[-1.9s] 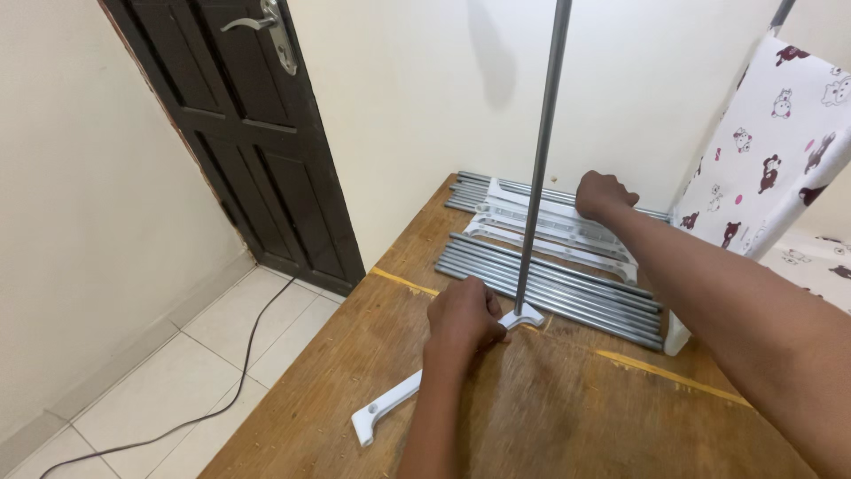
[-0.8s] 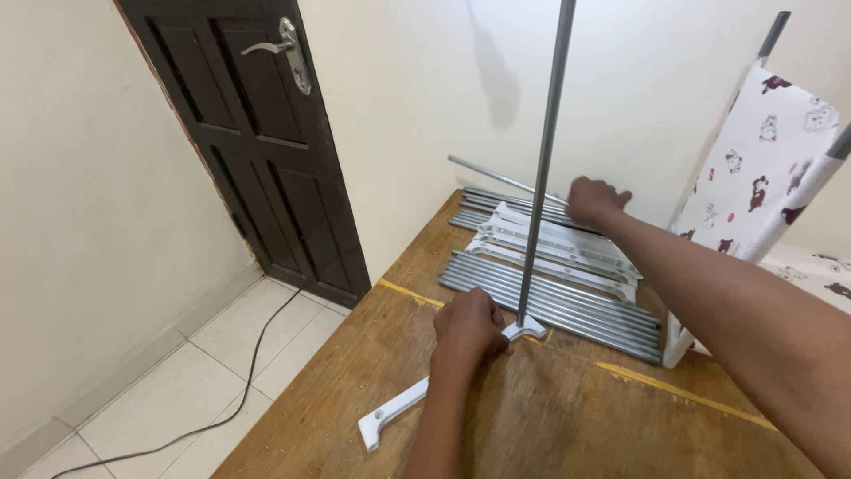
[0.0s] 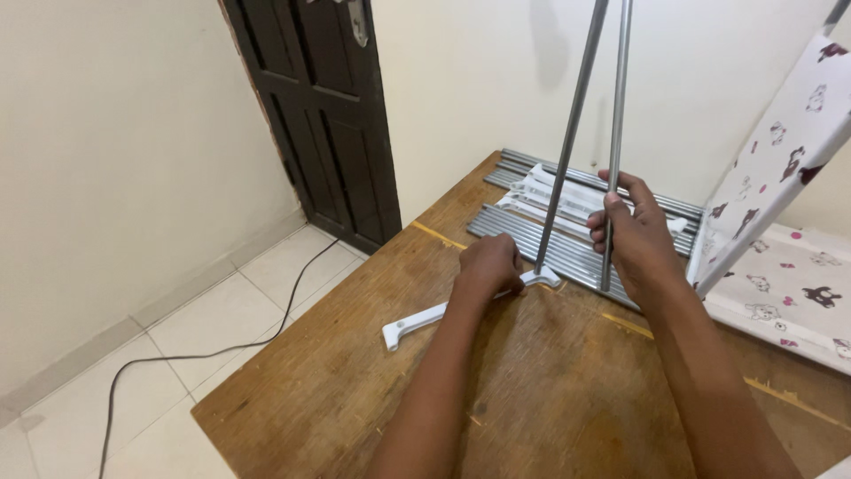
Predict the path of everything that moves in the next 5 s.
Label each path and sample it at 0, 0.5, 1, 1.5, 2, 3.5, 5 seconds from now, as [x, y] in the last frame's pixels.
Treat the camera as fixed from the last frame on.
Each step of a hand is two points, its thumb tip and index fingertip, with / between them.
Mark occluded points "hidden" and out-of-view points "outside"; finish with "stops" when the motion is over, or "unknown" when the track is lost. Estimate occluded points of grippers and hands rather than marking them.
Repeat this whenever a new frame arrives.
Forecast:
white plastic bracket: [443, 310] [478, 295] [505, 279] [511, 283] [514, 285] [507, 287] [498, 275]
gray metal rod: [570, 130] [600, 127] [607, 133] [633, 130] [637, 144] [644, 127] [633, 115]
gray metal rod: [617, 136] [581, 135] [602, 134] [681, 120] [610, 140] [567, 133] [567, 115]
left hand: [520, 295]/[513, 278] [512, 301]/[511, 282] [509, 288]/[519, 274] [512, 292]/[518, 277] [516, 295]/[519, 275] [545, 226]/[543, 219] [465, 281]/[467, 270]
right hand: [607, 195]/[594, 179] [553, 226]/[557, 225] [573, 223]/[580, 219] [636, 154]/[598, 171] [536, 231]/[542, 235] [525, 247]/[530, 247] [620, 195]/[616, 196]

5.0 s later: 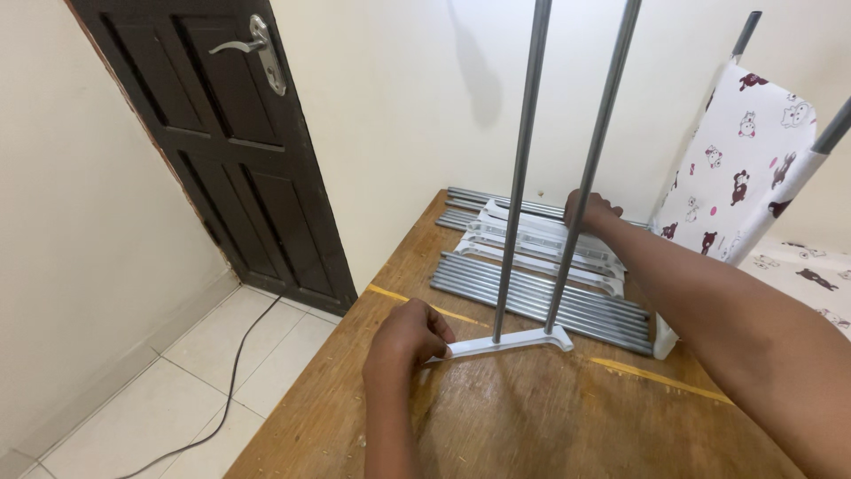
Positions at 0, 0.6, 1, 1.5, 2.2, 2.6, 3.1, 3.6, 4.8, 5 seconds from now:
white plastic bracket: [479, 346] [473, 349] [479, 360] [480, 362] [487, 365] [491, 371] [491, 371] [491, 371] [474, 362] [474, 362]
gray metal rod: [592, 162] [591, 156] [599, 163] [609, 162] [621, 169] [641, 188] [641, 188] [641, 188] [588, 172] [598, 166]
gray metal rod: [521, 165] [515, 165] [522, 175] [533, 165] [542, 172] [554, 190] [554, 190] [554, 190] [511, 180] [521, 171]
gray metal rod: [548, 210] [557, 121] [671, 146] [507, 170] [497, 177] [458, 188] [448, 193] [455, 186] [433, 180] [445, 172]
left hand: [442, 357]/[443, 343] [442, 358]/[443, 344] [448, 369]/[439, 351] [453, 364]/[445, 348] [439, 359]/[442, 348] [489, 247]/[486, 230] [466, 266]/[468, 241] [435, 319]/[434, 300] [442, 361]/[444, 343] [444, 361]/[446, 345]
right hand: [575, 223]/[571, 223] [562, 146]/[563, 147] [640, 214]/[654, 163] [473, 295]/[469, 284] [467, 299]/[467, 283] [461, 311]/[453, 287] [454, 317]/[445, 301] [457, 322]/[447, 304] [577, 211]/[574, 213] [584, 214]/[592, 219]

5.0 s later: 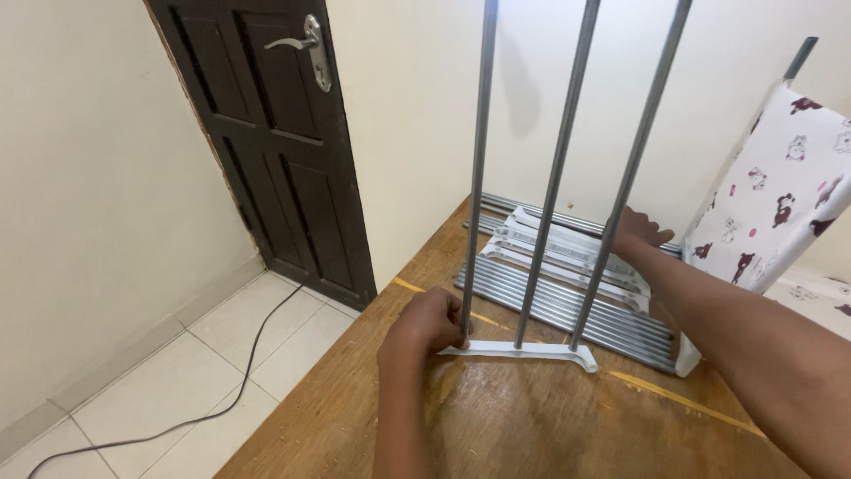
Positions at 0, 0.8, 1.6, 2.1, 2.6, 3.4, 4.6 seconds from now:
white plastic bracket: [492, 349] [493, 346] [492, 352] [495, 355] [504, 356] [503, 358] [501, 371]
gray metal rod: [629, 170] [623, 175] [598, 177] [633, 177] [634, 194] [635, 190] [660, 197]
gray metal rod: [556, 170] [550, 174] [532, 180] [550, 186] [561, 191] [558, 190] [574, 196]
gray metal rod: [477, 170] [467, 172] [458, 179] [467, 179] [487, 173] [479, 186] [487, 191]
gray metal rod: [574, 225] [569, 223] [665, 138] [669, 187] [492, 184] [375, 239] [449, 205]
left hand: [461, 348]/[464, 334] [464, 347]/[464, 332] [458, 349]/[458, 333] [461, 352]/[458, 333] [470, 344]/[469, 333] [413, 347]/[415, 335] [405, 376]/[408, 358]
right hand: [606, 226]/[613, 231] [572, 239]/[580, 231] [653, 165]/[646, 137] [628, 221]/[607, 186] [478, 309]/[481, 295] [474, 312]/[467, 292] [417, 313]/[419, 310]

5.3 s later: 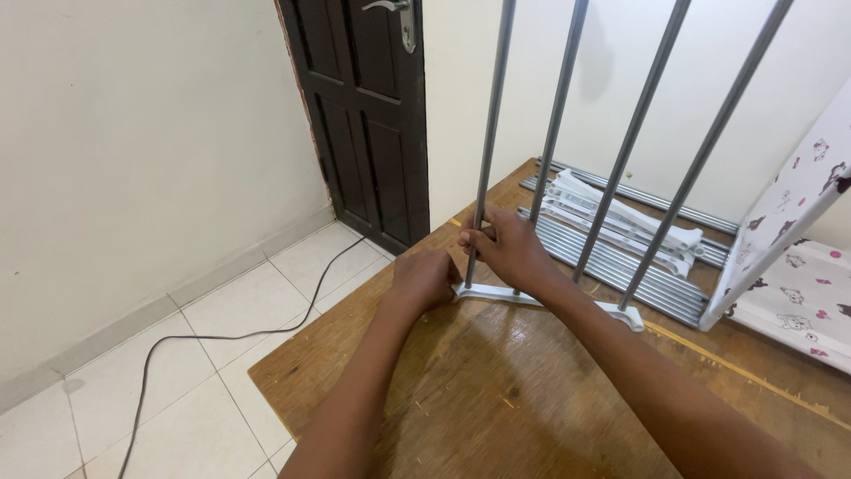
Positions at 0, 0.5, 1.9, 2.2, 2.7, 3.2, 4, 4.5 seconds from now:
white plastic bracket: [535, 299] [531, 301] [568, 336] [534, 297] [521, 356] [458, 341] [483, 338] [761, 284]
gray metal rod: [703, 152] [701, 153] [703, 161] [704, 178] [643, 214] [567, 262] [532, 265] [512, 258]
gray metal rod: [625, 149] [622, 153] [671, 170] [745, 197] [659, 267] [563, 295] [513, 298] [496, 294]
gray metal rod: [548, 144] [547, 147] [640, 167] [807, 224] [676, 327] [558, 330] [527, 350] [470, 340]
gray metal rod: [489, 138] [482, 144] [709, 174] outside [782, 466] [613, 426] [563, 430] outside
left hand: [451, 304]/[455, 288] [488, 177]/[487, 166] [623, 186]/[628, 164] [775, 364]/[796, 315] [696, 473]/[689, 437] [567, 431]/[620, 390] [688, 355]/[694, 325] outside
right hand: [461, 233]/[466, 235] [464, 241]/[465, 245] [704, 201]/[701, 177] [776, 207]/[712, 189] [800, 255]/[739, 254] [823, 274]/[789, 270] [726, 347]/[726, 333] outside

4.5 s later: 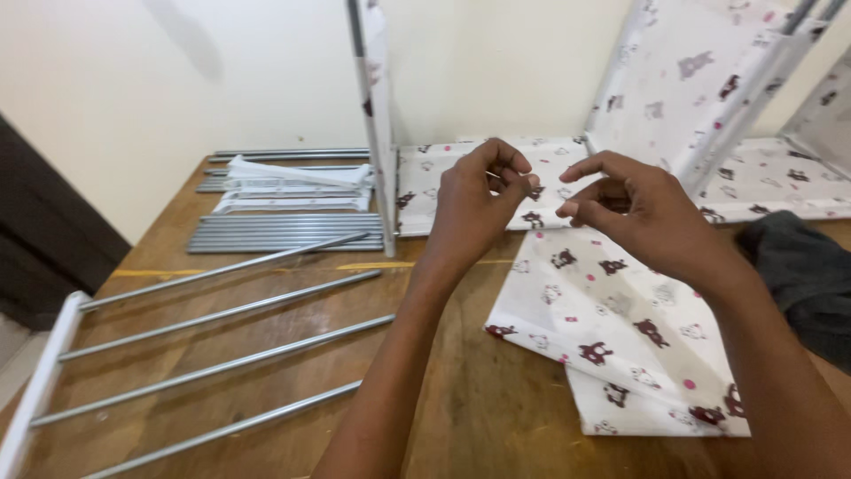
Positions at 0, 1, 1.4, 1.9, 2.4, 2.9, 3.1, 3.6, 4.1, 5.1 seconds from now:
white bear-print fabric sheet: hidden hidden hidden [496, 208] [499, 204] [470, 209] [480, 214] [442, 191] [372, 190] [496, 259]
left hand: [534, 178]/[527, 174] [530, 265]/[514, 244] [478, 242]/[470, 241] [476, 235]/[478, 204] [473, 215]/[476, 215] [408, 216]/[401, 221] [408, 214]/[394, 210] [329, 139]/[323, 140] [252, 115]/[242, 114] [425, 234]/[430, 229]
right hand: [568, 209]/[564, 189] [640, 270]/[635, 258] [578, 254]/[570, 237] [519, 206]/[495, 175] [522, 198]/[495, 171] [516, 202]/[497, 166] [516, 205]/[496, 170] [514, 207]/[499, 175] [497, 201]/[489, 185] [656, 251]/[624, 205]

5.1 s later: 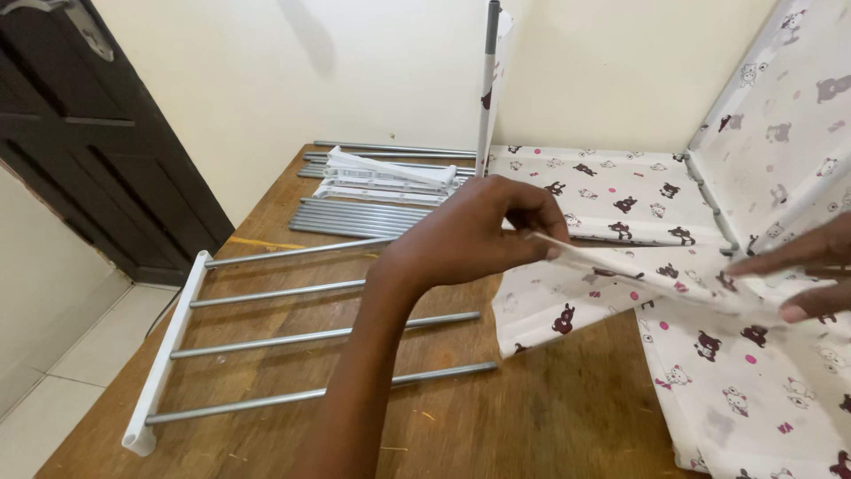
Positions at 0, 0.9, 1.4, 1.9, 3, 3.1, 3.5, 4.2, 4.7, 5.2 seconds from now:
white plastic bracket: [172, 339] [169, 345] [171, 341] [169, 337] [190, 326] [191, 326] [197, 323] stops
gray metal rod: [327, 247] [330, 251] [329, 250] [335, 248] [366, 242] [365, 243] [363, 252] stops
gray metal rod: [330, 286] [330, 291] [330, 289] [331, 293] [356, 292] [356, 293] [359, 295] [361, 298] [362, 289] [358, 289]
gray metal rod: [327, 335] [328, 339] [325, 339] [322, 346] [344, 349] [343, 349] [352, 346] [355, 347] [355, 338] [351, 333]
gray metal rod: [319, 392] [321, 399] [312, 402] [310, 411] [317, 418] [317, 418] [328, 413] [340, 405] [348, 388] [350, 382]
white bear-print fabric sheet: [625, 282] [587, 292] [587, 365] [594, 356] [607, 329] [605, 329] [626, 312] [624, 306] [633, 297] [631, 289]
left hand: [551, 248]/[555, 243] [456, 246]/[465, 237] [419, 248]/[418, 237] [429, 240]/[431, 233] [453, 237]/[461, 233] [454, 238]/[462, 234] [455, 251]/[462, 238] [484, 402]/[477, 384] [490, 397]/[482, 383] [492, 377]/[488, 358]
right hand: [776, 299]/[738, 246] [626, 325]/[578, 295] [506, 264]/[499, 261] [502, 275]/[509, 267] [504, 241]/[500, 239] [503, 239]/[498, 237] [498, 248]/[486, 236] [548, 414]/[543, 385] [547, 371]/[551, 371] [542, 362]/[553, 357]

